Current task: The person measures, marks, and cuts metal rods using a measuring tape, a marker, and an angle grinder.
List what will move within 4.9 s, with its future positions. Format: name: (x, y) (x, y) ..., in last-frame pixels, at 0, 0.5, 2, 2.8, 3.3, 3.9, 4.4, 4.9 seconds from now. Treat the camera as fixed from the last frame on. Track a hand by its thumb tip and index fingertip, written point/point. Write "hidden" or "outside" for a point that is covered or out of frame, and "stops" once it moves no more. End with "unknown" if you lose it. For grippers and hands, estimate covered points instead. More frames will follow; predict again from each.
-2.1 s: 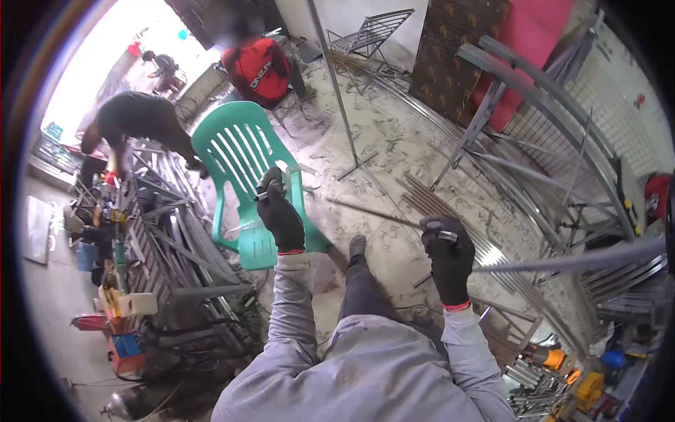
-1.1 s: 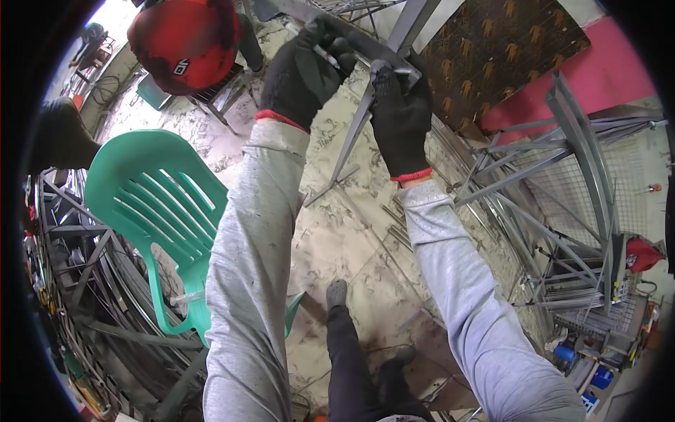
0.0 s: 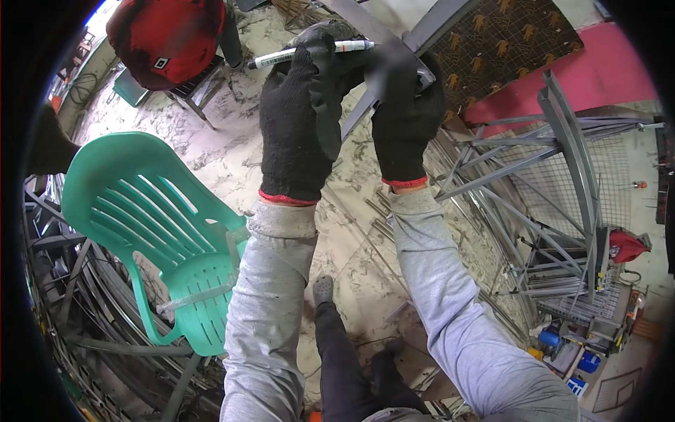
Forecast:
white marker pen: (311, 52) (323, 42) (334, 31) (202, 38) (295, 403) (386, 368) (428, 185) (470, 186)
steel try square: (369, 26) (376, 22) (387, 32) (386, 54) (368, 398) (450, 276) (401, 114) (409, 112)
left hand: (293, 60)/(314, 48) (318, 48)/(340, 39) (356, 57)/(359, 22) (190, 70)/(200, 39) (312, 392)/(310, 374) (431, 354)/(420, 340) (443, 170)/(410, 153) (472, 168)/(431, 149)
right hand: (399, 65)/(403, 50) (393, 57)/(403, 44) (387, 59)/(406, 43) (417, 92)/(426, 66) (408, 382)/(391, 373) (491, 225)/(466, 208) (384, 56)/(355, 56) (376, 57)/(335, 67)

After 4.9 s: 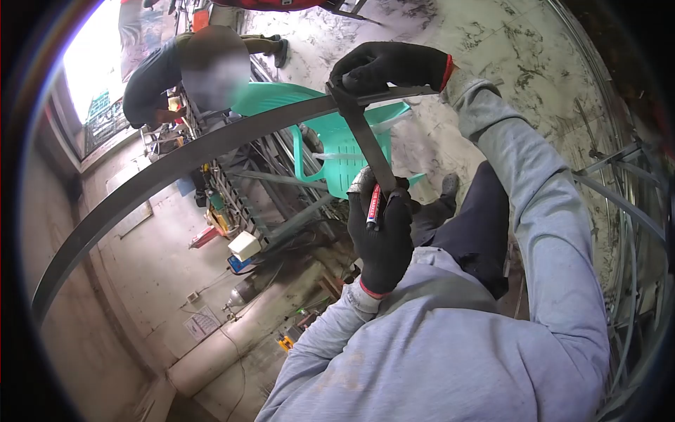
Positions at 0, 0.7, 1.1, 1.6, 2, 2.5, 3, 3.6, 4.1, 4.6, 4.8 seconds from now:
white marker pen: (373, 207) (367, 201) (327, 207) (314, 110) (306, 34) (299, 35) (283, 36) (219, 262) (261, 84) (292, 96) (297, 106)
steel try square: (363, 137) (352, 130) (356, 148) (358, 151) (354, 155) (356, 152) (350, 152) (449, 118) (324, 73) (339, 103) (344, 102)
left hand: (396, 195)/(379, 166) (383, 183)/(370, 159) (338, 193)/(317, 163) (299, 47)/(303, 32) (331, 82)/(341, 63) (325, 83)/(334, 65) (304, 76)/(319, 61) (236, 250)/(243, 233) (277, 80)/(277, 54) (307, 84)/(318, 78) (316, 93)/(327, 92)
right hand: (347, 87)/(332, 90) (336, 85)/(330, 91) (335, 94)/(327, 99) (335, 96)/(323, 98) (332, 99)/(326, 98) (333, 97)/(342, 96) (332, 101)/(334, 104) (498, 42)/(482, 41) (353, 66)/(335, 52) (379, 106)/(349, 81) (367, 113)/(341, 79)

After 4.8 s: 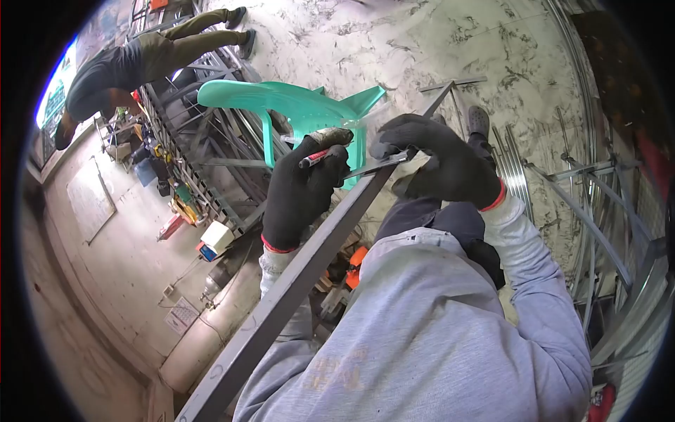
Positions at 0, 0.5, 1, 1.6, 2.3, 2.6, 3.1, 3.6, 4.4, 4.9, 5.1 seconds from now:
white marker pen: (315, 158) (314, 165) (314, 166) (287, 161) (316, 154) (286, 160) hidden hidden (438, 333) (406, 345) (406, 349)
steel try square: (374, 167) (361, 168) (358, 167) (353, 167) (359, 170) (344, 168) (537, 130) (502, 297) (378, 355) (398, 359) (403, 357)
left hand: (340, 149)/(347, 139) (334, 150)/(340, 133) (335, 149)/(341, 133) (291, 142)/(311, 145) (313, 137)/(335, 144) (290, 141)/(306, 143) (175, 228)/(162, 190) (320, 196)/(321, 170) (417, 355)/(437, 355) (394, 362)/(408, 357) (395, 364)/(408, 360)
right hand: (397, 181)/(380, 149) (376, 188)/(374, 155) (376, 187)/(372, 154) (377, 186)/(373, 155) (376, 183)/(371, 157) (378, 185)/(374, 150) (568, 188)/(560, 169) (494, 312)/(493, 301) (380, 342)/(377, 342) (399, 355)/(400, 351) (389, 348)/(390, 346)

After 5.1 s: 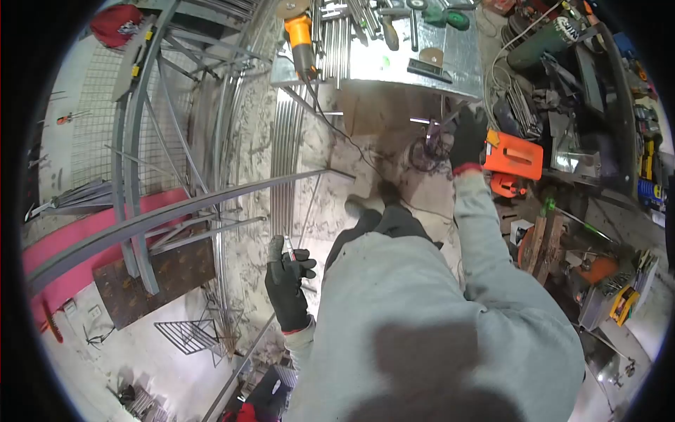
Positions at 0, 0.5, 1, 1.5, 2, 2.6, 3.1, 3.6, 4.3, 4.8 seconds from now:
white marker pen: (291, 250) (328, 129) (381, 63) (420, 47) (422, 43) (425, 39) hidden hidden hidden hidden
orange angle grinder: (299, 35) (299, 35) (299, 35) (299, 35) (299, 35) (297, 36) (294, 41) (295, 103) (307, 194) (287, 193)
left hand: (292, 257)/(282, 236) (320, 137)/(316, 114) (401, 49)/(391, 39) (429, 31)/(421, 23) (442, 42)/(434, 32) (312, 55)/(293, 60) (320, 57)/(312, 65) (371, 148)/(357, 132) (349, 200)/(331, 195) (311, 184)/(304, 186)
right hand: (457, 112)/(462, 106) (448, 64)/(451, 52) (428, 20)/(421, 13) (452, 10)/(440, 5) (444, 34)/(445, 34) (451, 41)/(449, 35) (407, 22)/(393, 21) (306, 105)/(303, 117) (321, 218)/(322, 210) (310, 213)/(287, 199)

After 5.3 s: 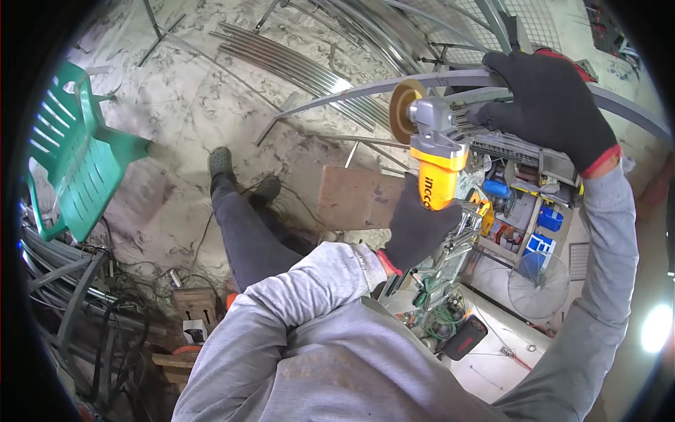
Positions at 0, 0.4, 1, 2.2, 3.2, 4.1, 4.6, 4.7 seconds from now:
orange angle grinder: (436, 161) (462, 161) (464, 159) (464, 157) (464, 155) (460, 149) stops
left hand: (458, 205)/(435, 188) (483, 205)/(461, 189) (486, 199)/(465, 185) (486, 198)/(467, 179) (486, 195)/(466, 181) (484, 191)/(465, 175) stops
right hand: (482, 114)/(506, 77) (476, 111)/(500, 79) (474, 106)/(496, 73) (484, 110)/(490, 61) (477, 108)/(491, 61) (490, 81)/(492, 64) stops

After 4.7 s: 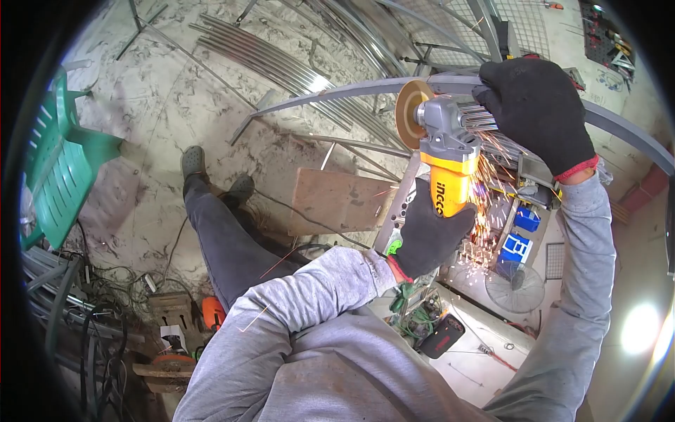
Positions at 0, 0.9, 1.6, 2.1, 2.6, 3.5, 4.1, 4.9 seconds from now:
orange angle grinder: (448, 162) (447, 162) (446, 161) (447, 161) (385, 150) (370, 108) (383, 113) (388, 130)
left hand: (470, 208)/(450, 187) (472, 209)/(449, 191) (472, 211)/(448, 192) (468, 211)/(450, 192) (419, 196)/(402, 184) (369, 164)/(365, 142) (392, 151)/(372, 134) (374, 145)/(366, 131)
right hand: (486, 90)/(490, 74) (486, 92)/(490, 76) (486, 93)/(490, 73) (489, 95)/(492, 78) (485, 89)/(486, 69) (620, 131)/(610, 122) (627, 127)/(604, 107) (628, 124)/(621, 106)

